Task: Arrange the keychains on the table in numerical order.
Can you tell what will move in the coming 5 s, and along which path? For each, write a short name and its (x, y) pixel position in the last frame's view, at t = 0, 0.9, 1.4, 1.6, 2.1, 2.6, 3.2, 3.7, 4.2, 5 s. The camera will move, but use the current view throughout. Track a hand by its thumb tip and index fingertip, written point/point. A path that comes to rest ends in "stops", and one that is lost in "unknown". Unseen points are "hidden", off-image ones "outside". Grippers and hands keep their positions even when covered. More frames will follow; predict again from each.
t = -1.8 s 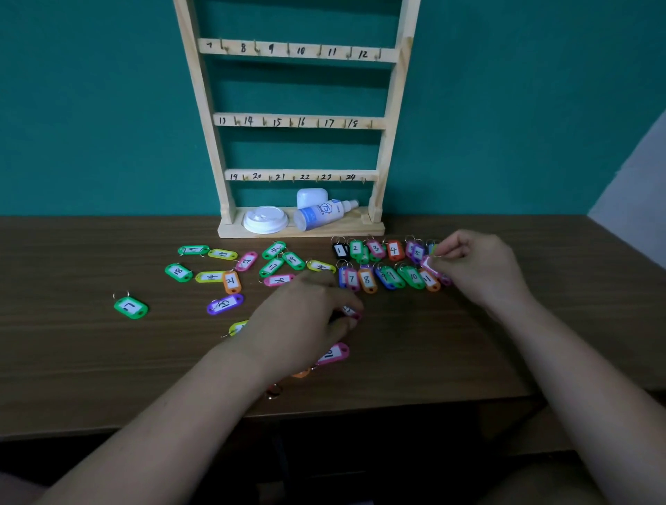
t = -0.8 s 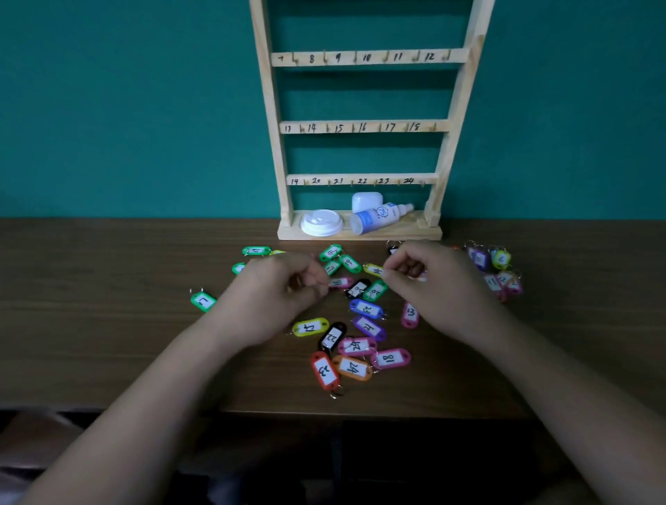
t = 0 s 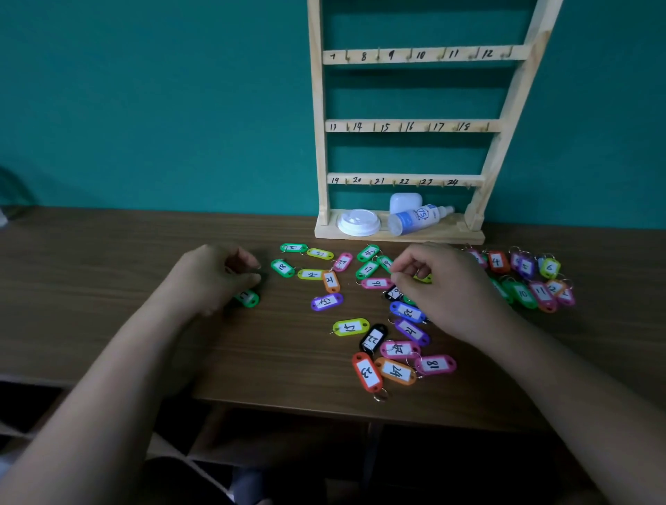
yellow key tag 14: (311, 274) (312, 266) (367, 264) (379, 270) (412, 260) (424, 257) (490, 299) (487, 326) stops
yellow key tag 15: (319, 254) (319, 254) (319, 254) (319, 254) (319, 254) (322, 254) (366, 253) (435, 280) (463, 298) (505, 323)
left hand: (255, 277)/(254, 269) (299, 252)/(295, 255) (352, 258)/(345, 257) (369, 260)/(364, 256) (317, 250)/(326, 237) (318, 252)/(317, 248) (367, 250)/(360, 244) (427, 269)/(421, 270) (470, 283)/(446, 263) (367, 247)/(356, 262)
right hand: (395, 276)/(393, 277) (393, 273)/(389, 275) (384, 271)/(380, 257) (387, 271)/(385, 269) (416, 259)/(418, 263) (430, 261)/(429, 257) (490, 298)/(491, 284) (484, 307)/(493, 307) (471, 298)/(471, 302) (503, 315)/(508, 310)

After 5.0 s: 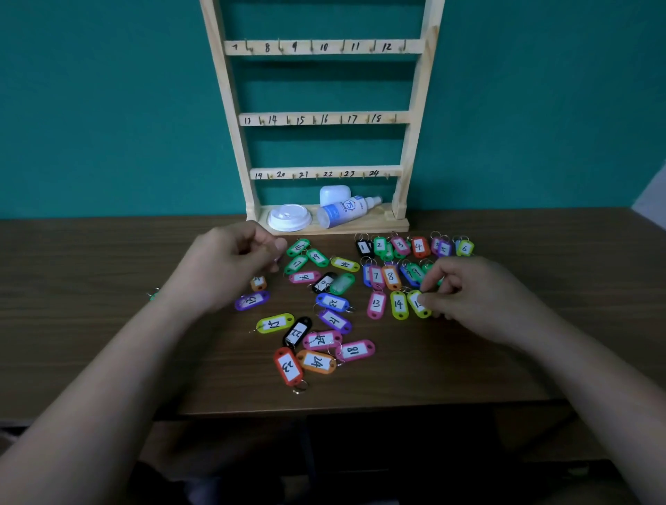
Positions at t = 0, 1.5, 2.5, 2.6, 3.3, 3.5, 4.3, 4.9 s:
green key tag 16: (299, 247) (298, 244) (302, 238) (309, 238) (354, 242) (380, 246) (443, 302) (440, 302)
green key tag 17: (297, 264) (297, 264) (297, 264) (297, 264) hidden hidden (337, 248) (407, 269)
left hand: (283, 241)/(274, 256) (297, 244)/(292, 241) (293, 243)/(290, 244) (299, 245)/(297, 247) (305, 256)/(300, 252) (303, 258)/(290, 255) (334, 244)/(334, 248) (396, 270)/(402, 264)
right hand: (418, 296)/(422, 291) (339, 259)/(334, 259) (350, 257)/(346, 255) (347, 254)/(347, 250) (359, 238)/(358, 230) (386, 240)/(384, 229) (442, 294)/(446, 287) (429, 277)/(423, 261)

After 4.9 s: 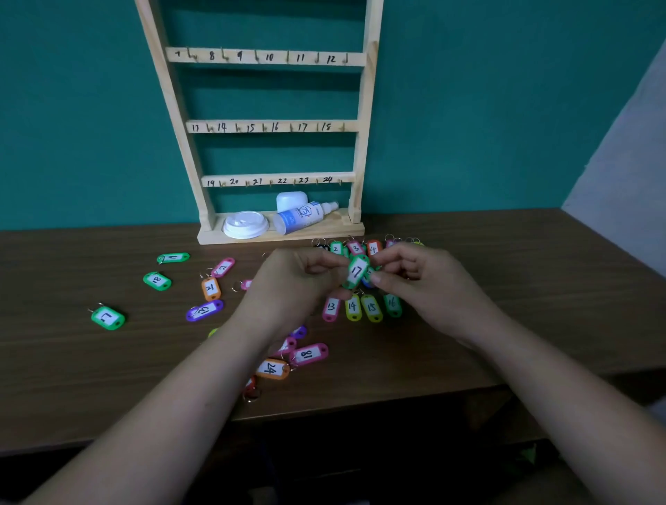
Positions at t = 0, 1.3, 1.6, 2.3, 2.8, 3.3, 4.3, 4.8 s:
green key tag 17: (357, 272) (409, 303) stops
green key tag 18: (157, 281) (157, 281) (157, 281) (157, 281) (155, 281) (196, 290) (296, 289) (392, 282)
yellow key tag 15: (213, 332) (213, 332) (213, 332) (213, 332) (213, 332) (213, 332) (224, 329) (253, 282)
left hand: (344, 273)/(350, 267) (340, 303)/(339, 302) (297, 291)/(297, 290) (164, 272)/(156, 259) (141, 267)/(149, 266) (188, 268)/(187, 251) (218, 330)/(202, 328) (247, 285)/(222, 286)
right hand: (376, 278)/(371, 263) (408, 281)/(414, 278) (381, 271)/(382, 267) (266, 282)/(266, 279) (249, 286)/(247, 284) (217, 291)/(222, 275) (293, 278)/(295, 273) (386, 273)/(389, 270)

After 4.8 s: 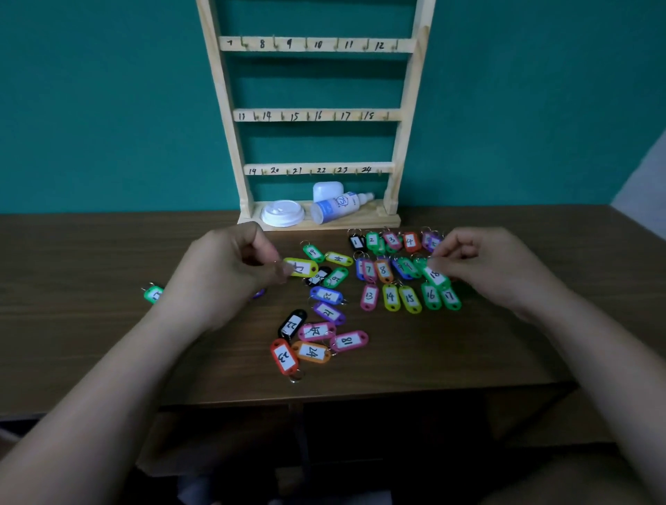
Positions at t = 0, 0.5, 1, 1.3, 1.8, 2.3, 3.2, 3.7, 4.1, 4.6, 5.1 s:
green key tag 18: (434, 274) (472, 291) stops
yellow key tag 15: (300, 268) (393, 287) (412, 293) (409, 298) stops
black key tag 22: (292, 324) (292, 324) (292, 324) (292, 324) (292, 324) (292, 324) (283, 317) (265, 323) stops
pink key tag 24: (316, 331) (316, 331) (316, 331) (316, 331) (316, 331) (316, 331) (316, 331) (316, 331) (316, 322) (302, 325) (303, 324)
left hand: (293, 271)/(271, 271) (390, 269)/(387, 269) (411, 269)/(409, 272) (408, 282)/(402, 277) (344, 268)/(338, 266) (301, 305)/(295, 294) (269, 323)/(296, 307) (278, 319)/(249, 316) (310, 323)/(299, 310) (292, 313)/(305, 303) (256, 266)/(258, 267)
right hand: (428, 265)/(431, 262) (462, 279)/(473, 278) (463, 282)/(475, 280) (460, 269)/(465, 266) (380, 294)/(381, 292) (331, 310)/(333, 303) (344, 312)/(340, 308) (348, 337)/(345, 316) (328, 340)/(331, 313) (342, 309)/(342, 311) (349, 285)/(347, 288)

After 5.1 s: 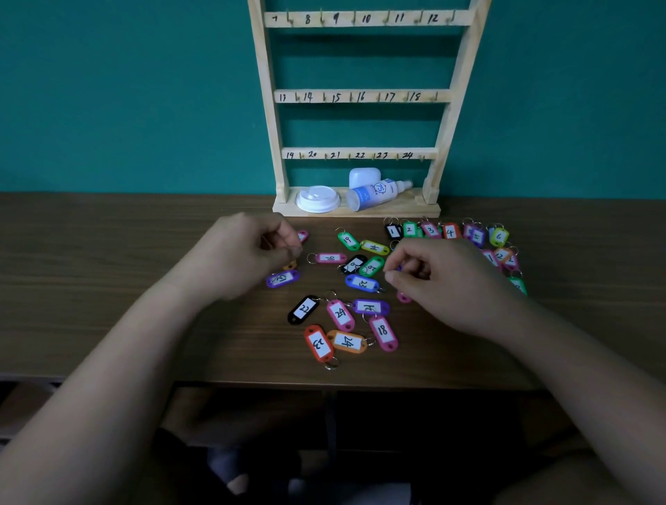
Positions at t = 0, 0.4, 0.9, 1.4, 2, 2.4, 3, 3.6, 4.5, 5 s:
red key tag 23: (319, 344) (319, 344) (319, 340) (301, 344) stops
green key tag 17: (196, 277) (196, 280) (196, 283) (192, 281) (255, 264) (310, 294) (347, 275) (451, 249) (502, 291) hidden
purple key tag 13: (282, 278) (282, 278) (282, 278) (282, 278) (282, 278) (282, 278) (282, 278) (287, 277) (411, 270) (436, 281)
left hand: (294, 251)/(296, 252) (254, 255)/(250, 247) (216, 271)/(205, 255) (198, 276)/(188, 256) (251, 247)/(249, 220) (314, 272)/(316, 236) (290, 250)/(283, 239) (286, 281)/(274, 273) (409, 265)/(414, 260) (437, 270)/(430, 252)
right hand: (390, 276)/(387, 278) (349, 335)/(353, 323) (299, 356)/(312, 332) (310, 344)/(294, 344) (311, 304)/(306, 292) (312, 287)/(315, 279) (361, 267)/(355, 259) (459, 236)/(455, 229) (501, 267)/(501, 268) (447, 281)/(448, 271)

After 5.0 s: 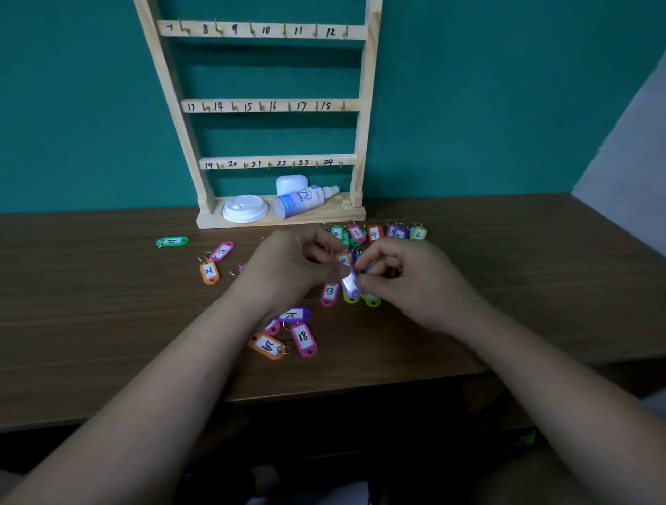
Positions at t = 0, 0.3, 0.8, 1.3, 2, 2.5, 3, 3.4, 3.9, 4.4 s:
purple key tag 13: (351, 282) (344, 285) (324, 287) (310, 278) (308, 277) (311, 284) (323, 299) stops
left hand: (348, 272)/(342, 254) (340, 269)/(335, 266) (324, 268)/(326, 267) (309, 271)/(305, 258) (295, 260)/(298, 248) (304, 268)/(302, 264) (301, 258)/(303, 258) (262, 248)/(269, 247) (272, 255)/(265, 254) (253, 270)/(253, 263)
right hand: (359, 281)/(359, 272) (351, 282)/(354, 275) (336, 281)/(332, 276) (319, 256)/(315, 255) (318, 292)/(315, 274) (316, 299)/(319, 286) (331, 273)/(325, 269) (323, 252)/(313, 248) (294, 248)/(296, 240) (296, 245)/(296, 240)

